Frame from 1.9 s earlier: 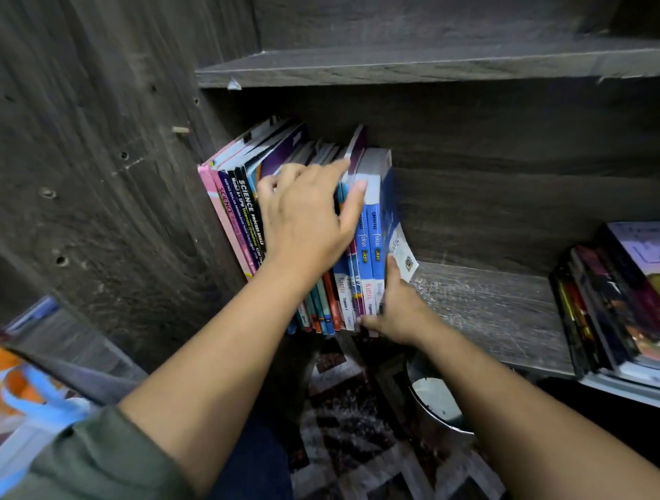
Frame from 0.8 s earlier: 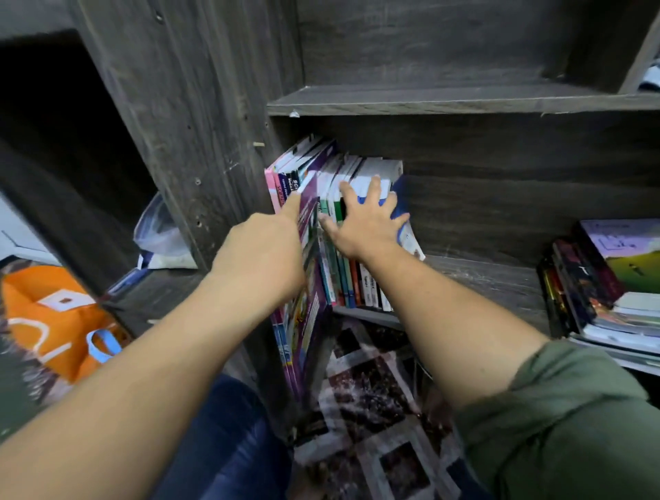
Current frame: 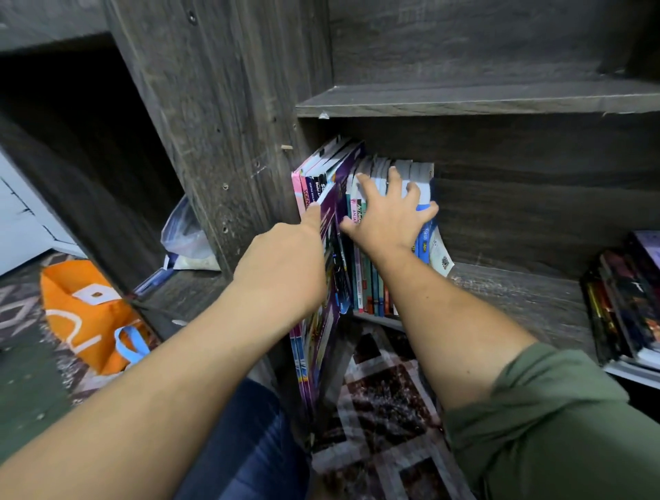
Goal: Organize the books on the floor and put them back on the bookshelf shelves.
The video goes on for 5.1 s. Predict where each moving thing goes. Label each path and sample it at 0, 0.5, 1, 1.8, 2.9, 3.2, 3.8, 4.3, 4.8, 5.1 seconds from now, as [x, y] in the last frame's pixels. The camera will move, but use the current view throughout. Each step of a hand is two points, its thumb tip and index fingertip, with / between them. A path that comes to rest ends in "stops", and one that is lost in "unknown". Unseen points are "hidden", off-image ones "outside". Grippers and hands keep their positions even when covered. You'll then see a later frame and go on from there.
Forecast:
bunch of thin purple workbooks: [322, 309] [346, 289] [350, 243] [346, 180] [341, 200] stops
black Hot Tips book: hidden hidden hidden hidden hidden hidden hidden [391, 181] [388, 210] [387, 221]
bunch of blue and green textbooks: [390, 242] [405, 240] [409, 238] [396, 218] [396, 227] [397, 225] [399, 223] [406, 226] [425, 224] [425, 224]
left hand: [308, 263]/[315, 191] [332, 247]/[346, 173] [338, 213]/[339, 164] [377, 215]/[336, 167] [370, 286]/[340, 216] [372, 280]/[341, 213] [387, 261]/[367, 191] [384, 213]/[377, 197] [391, 238]/[386, 228] [379, 254]/[382, 180]
right hand: [342, 220]/[363, 177] [361, 217]/[383, 184] [365, 219]/[386, 185] [397, 288]/[428, 233] [388, 298]/[430, 247] [384, 298]/[429, 244] [394, 283]/[431, 228] [420, 291]/[431, 225] [423, 295]/[430, 231] [444, 307]/[441, 256]

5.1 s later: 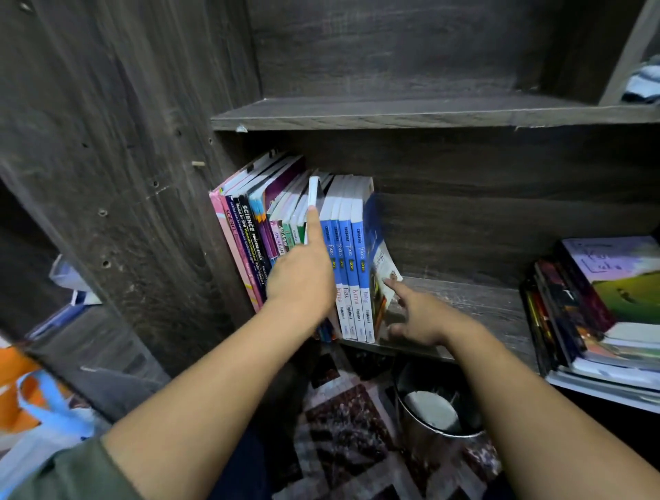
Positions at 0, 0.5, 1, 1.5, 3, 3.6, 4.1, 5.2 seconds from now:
black Hot Tips book: [316, 242] [337, 378] [401, 268] [378, 259] [355, 196] [352, 196] [369, 264] [373, 260]
bunch of blue and green textbooks: [342, 258] [342, 258] [342, 258] [342, 258] [315, 246] [317, 249] [325, 249] [325, 249]
left hand: [309, 278]/[307, 198] [337, 288]/[337, 266] [381, 241]/[391, 178] [343, 233]/[330, 204] [295, 234]/[237, 202] [297, 253]/[245, 212] [316, 255]/[277, 209] [312, 254]/[260, 212]
right hand: [387, 329]/[383, 274] [414, 333]/[408, 297] [419, 334]/[402, 291] [359, 335]/[385, 276] [339, 272]/[318, 209] [319, 257]/[323, 207] [374, 315]/[394, 270] [382, 271]/[394, 267]

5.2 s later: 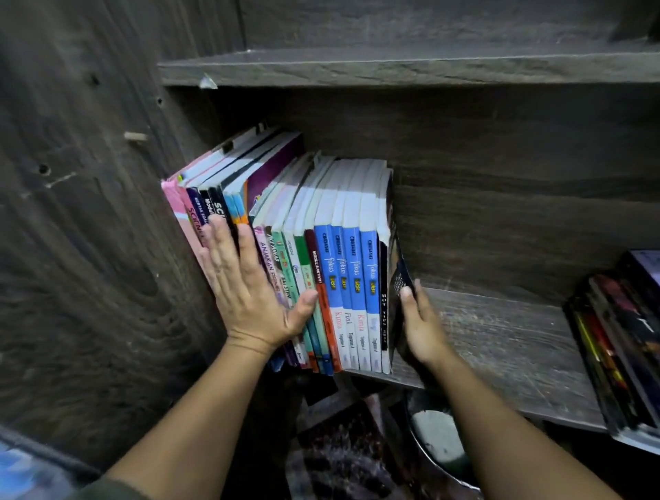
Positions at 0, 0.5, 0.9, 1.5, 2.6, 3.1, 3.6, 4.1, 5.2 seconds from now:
black Hot Tips book: [390, 273] [406, 279] [392, 285] [391, 267] stops
thick purple and green novel: [648, 270] [648, 270] [648, 270] [648, 270] outside outside outside outside [532, 330]
bunch of blue and green textbooks: [332, 266] [340, 268] [334, 270] [353, 259] [336, 268] stops
left hand: [313, 274]/[237, 213] [317, 286]/[246, 220] [307, 279]/[232, 215] [380, 254]/[349, 216] [627, 377]/[623, 322] outside/[659, 335] outside [606, 452]/[582, 361] [465, 391]/[479, 322]
right hand: [401, 287]/[412, 278] [383, 272]/[363, 279] [399, 306]/[396, 296] [444, 362]/[451, 325] outside outside outside outside [529, 431]/[523, 346]

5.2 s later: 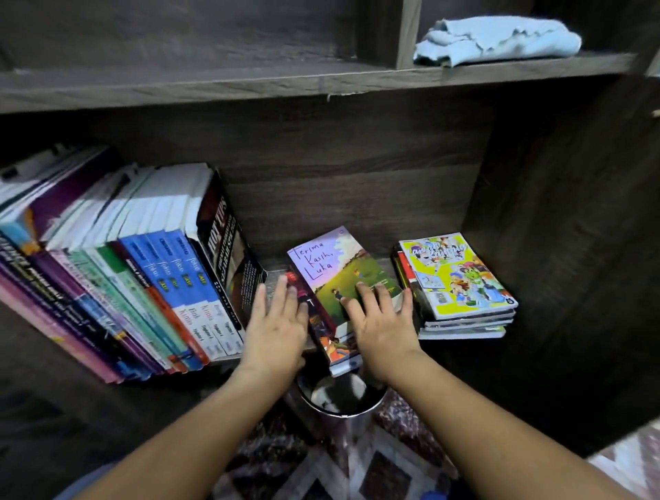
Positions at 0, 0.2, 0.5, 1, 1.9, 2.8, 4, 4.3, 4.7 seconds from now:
thick purple and green novel: [342, 278] [335, 274] [339, 280] [382, 272] [351, 265] [240, 235] [238, 276] stops
grey Ekonomi Asas book: hidden hidden hidden hidden [269, 312] [269, 312] [271, 218] [248, 269] [261, 271]
dark Cerita Hantu Thailand book: hidden hidden hidden hidden hidden [277, 280] [277, 280] [277, 280] [361, 290]
left hand: [310, 340]/[310, 284] [273, 296]/[260, 248] [206, 269]/[161, 217] [205, 268]/[162, 223] [209, 268]/[164, 224] [203, 270]/[166, 219] [206, 265]/[167, 221] [189, 260]/[166, 219] [190, 261]/[165, 220]
right hand: [361, 353]/[346, 293] [324, 333]/[338, 286] [291, 320]/[287, 273] [340, 281]/[345, 264] [332, 310]/[353, 248] [254, 264]/[260, 221] [291, 242]/[279, 208] [251, 288]/[252, 250] [338, 298]/[359, 264]

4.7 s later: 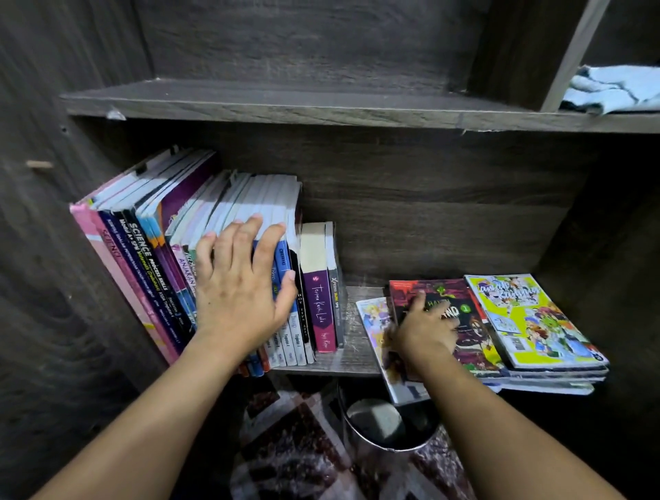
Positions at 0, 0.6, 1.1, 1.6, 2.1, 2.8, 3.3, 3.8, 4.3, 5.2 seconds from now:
dark Cerita Hantu Thailand book: [445, 325] [376, 241] [344, 277] stops
white book with yellow headings: hidden [450, 332] [450, 330] [446, 329] [445, 324] [429, 286] [549, 320] [547, 319] [542, 317] [481, 260]
pastel cartoon comic book: [384, 345] [384, 345] [384, 345] [393, 337] [393, 321] [409, 289] [466, 309] [455, 299] stops
left hand: [285, 271]/[267, 228] [284, 271]/[266, 228] [286, 272]/[267, 227] [288, 272]/[267, 228] [288, 271]/[267, 225] [295, 269]/[268, 227] [296, 267]/[269, 226] [300, 268]/[268, 227] [298, 272]/[267, 228] [293, 273]/[268, 229]
right hand: [401, 324]/[425, 293] [372, 271]/[379, 250] [372, 320]/[367, 293] [377, 382]/[401, 318] [411, 386]/[396, 331] [436, 349]/[442, 293] [520, 344]/[490, 303] [473, 317]/[497, 303] [483, 306]/[503, 290] [475, 255]/[477, 232]

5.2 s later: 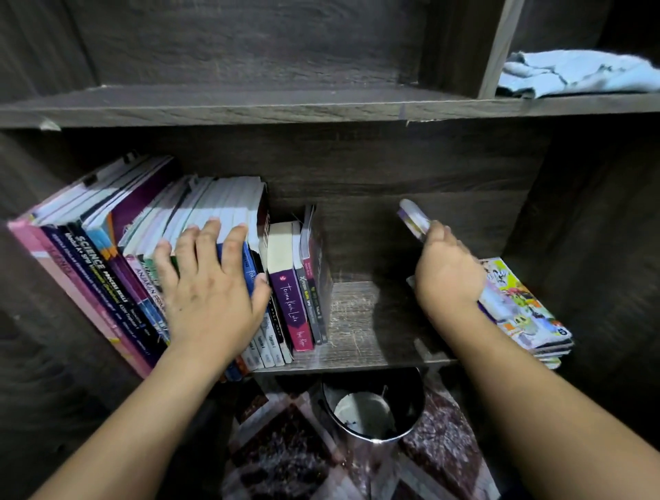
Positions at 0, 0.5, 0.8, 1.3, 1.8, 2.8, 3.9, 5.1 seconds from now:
white book with yellow headings: [438, 247] [322, 269] [321, 273] [322, 282] stops
pastel cartoon comic book: [510, 314] [510, 314] [510, 314] [485, 309] [407, 261] [337, 278] stops
bunch of comics with yellow cover: [513, 287] [513, 287] [513, 287] [513, 287] [513, 287] [503, 301] [445, 255] [356, 284]
right hand: [438, 243]/[439, 220] [315, 297]/[326, 261] [318, 317]/[328, 259] [429, 303]/[429, 282] [408, 263]/[405, 236] [448, 306]/[458, 280] [449, 263]/[453, 247] [442, 316]/[451, 302]

